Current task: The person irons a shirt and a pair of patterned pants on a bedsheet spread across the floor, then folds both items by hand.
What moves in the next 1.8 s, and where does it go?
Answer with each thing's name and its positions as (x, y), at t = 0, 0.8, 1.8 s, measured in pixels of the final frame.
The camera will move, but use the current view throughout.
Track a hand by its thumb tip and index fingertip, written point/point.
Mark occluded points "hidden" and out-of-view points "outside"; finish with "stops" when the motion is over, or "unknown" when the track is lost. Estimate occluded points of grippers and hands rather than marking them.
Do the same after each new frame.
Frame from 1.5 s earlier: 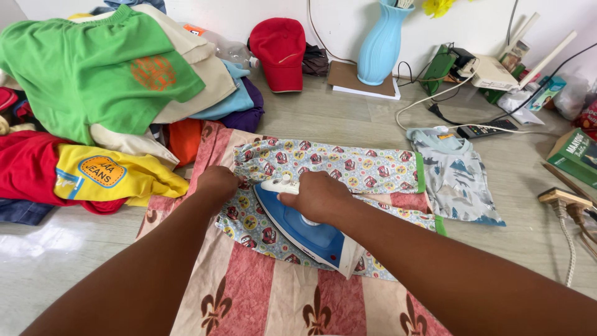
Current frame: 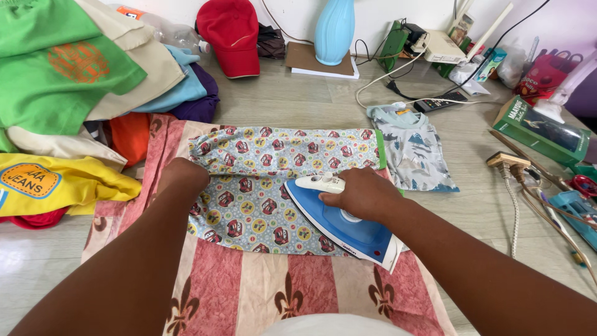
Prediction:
blue and white clothes iron: (343, 220) (366, 222) (379, 225)
right hand: (321, 200)/(340, 177) (344, 198)/(366, 179) (356, 190)/(383, 183)

